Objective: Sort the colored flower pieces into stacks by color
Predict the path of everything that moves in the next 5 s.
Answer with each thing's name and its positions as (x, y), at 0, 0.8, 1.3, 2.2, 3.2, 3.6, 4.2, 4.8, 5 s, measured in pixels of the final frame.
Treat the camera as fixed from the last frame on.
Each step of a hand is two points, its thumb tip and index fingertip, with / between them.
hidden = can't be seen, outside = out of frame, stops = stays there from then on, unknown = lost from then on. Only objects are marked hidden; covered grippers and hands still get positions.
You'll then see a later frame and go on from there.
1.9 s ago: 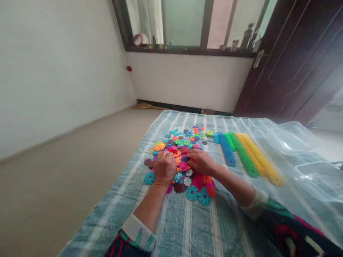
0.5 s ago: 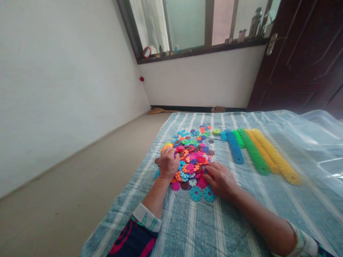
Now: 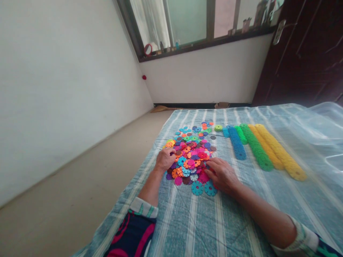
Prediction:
lime green flower piece: hidden (173, 141) (171, 142) hidden (213, 124) stops
left hand: (174, 155)/(177, 154) (170, 144)/(170, 147) (170, 145)/(167, 144) (204, 159)/(202, 165) (164, 149)/(164, 150) (164, 149)/(166, 151) (169, 149)/(170, 149) (174, 153)/(172, 147) (173, 154)/(173, 148)
right hand: (206, 170)/(205, 169) (205, 169)/(205, 169) (205, 169)/(204, 168) (204, 166)/(201, 160) (216, 129)/(218, 126) (213, 127)/(215, 123) (176, 161)/(178, 155) (178, 174)/(179, 173) (194, 154)/(195, 160)

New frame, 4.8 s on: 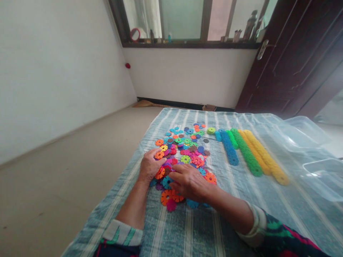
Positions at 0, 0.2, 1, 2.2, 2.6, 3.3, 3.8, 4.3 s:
right hand: (171, 183)/(172, 182) (188, 160)/(189, 166) (192, 160)/(189, 160) (184, 163)/(184, 164) (184, 163)/(178, 161) (185, 163)/(181, 160) (184, 164)/(183, 159) (187, 162)/(182, 161)

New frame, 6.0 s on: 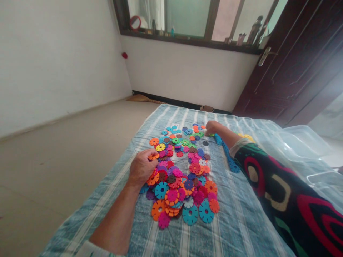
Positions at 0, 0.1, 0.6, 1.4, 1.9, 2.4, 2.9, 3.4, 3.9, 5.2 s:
left hand: (154, 161)/(158, 155) (154, 161)/(158, 155) (154, 160)/(158, 155) (155, 160)/(158, 155) (154, 160)/(158, 155) (155, 160)/(159, 155) (155, 160)/(159, 155) (156, 159)/(159, 155) (161, 158)/(162, 158) (162, 152)/(163, 146)
right hand: (206, 136)/(207, 132) (206, 136)/(207, 132) (209, 136)/(204, 129) (214, 137)/(205, 134) (209, 136)/(202, 128) (196, 144)/(193, 143) (193, 163)/(190, 160) (187, 171)/(186, 167) (187, 171)/(188, 172) (187, 169)/(188, 169)

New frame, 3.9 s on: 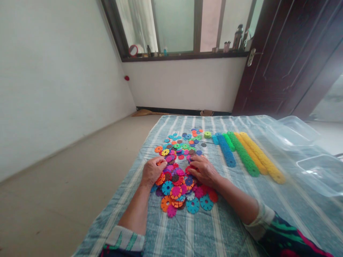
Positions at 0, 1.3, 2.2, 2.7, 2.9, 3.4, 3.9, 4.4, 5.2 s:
yellow flower piece: (165, 152) (165, 152) (176, 152) (238, 163) (268, 168) (278, 172) (282, 176) (287, 181) (287, 181)
left hand: (165, 162)/(167, 162) (166, 157)/(167, 152) (175, 154)/(177, 153) (205, 172)/(203, 172) (198, 168)/(197, 169) (194, 167)/(193, 168) (190, 169)/(190, 170) (191, 174)/(191, 179) (161, 159)/(164, 158)
right hand: (188, 170)/(189, 172) (188, 168)/(189, 169) (192, 162)/(190, 158) unknown

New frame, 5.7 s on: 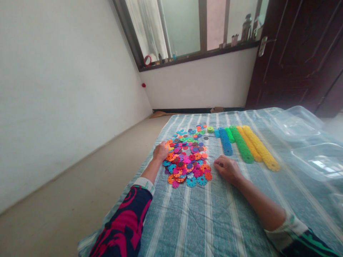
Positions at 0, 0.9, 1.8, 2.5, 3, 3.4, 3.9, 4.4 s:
yellow flower piece: hidden (170, 149) (171, 146) (172, 143) (194, 145) (211, 157) (210, 159) (230, 155)
right hand: (216, 164)/(214, 167) (216, 164)/(214, 167) (216, 163)/(214, 167) (215, 163)/(214, 166) (212, 158)/(210, 157) (213, 158)/(211, 160) (210, 158)/(210, 160) (230, 155)/(230, 157)

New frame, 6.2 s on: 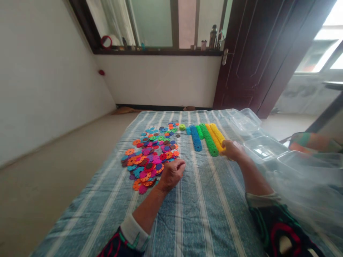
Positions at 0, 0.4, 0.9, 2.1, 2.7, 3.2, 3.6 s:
yellow flower piece: (224, 148) (232, 159) stops
left hand: (184, 165)/(185, 169) (183, 168)/(186, 171) (167, 159)/(170, 161) (164, 164)/(167, 165) (160, 152)/(161, 153) (153, 151)/(152, 155) (159, 143)/(155, 142)
right hand: (220, 153)/(221, 148) (199, 157)/(201, 156) (187, 169)/(187, 168) (187, 168)/(187, 168) (186, 166)/(186, 168) stops

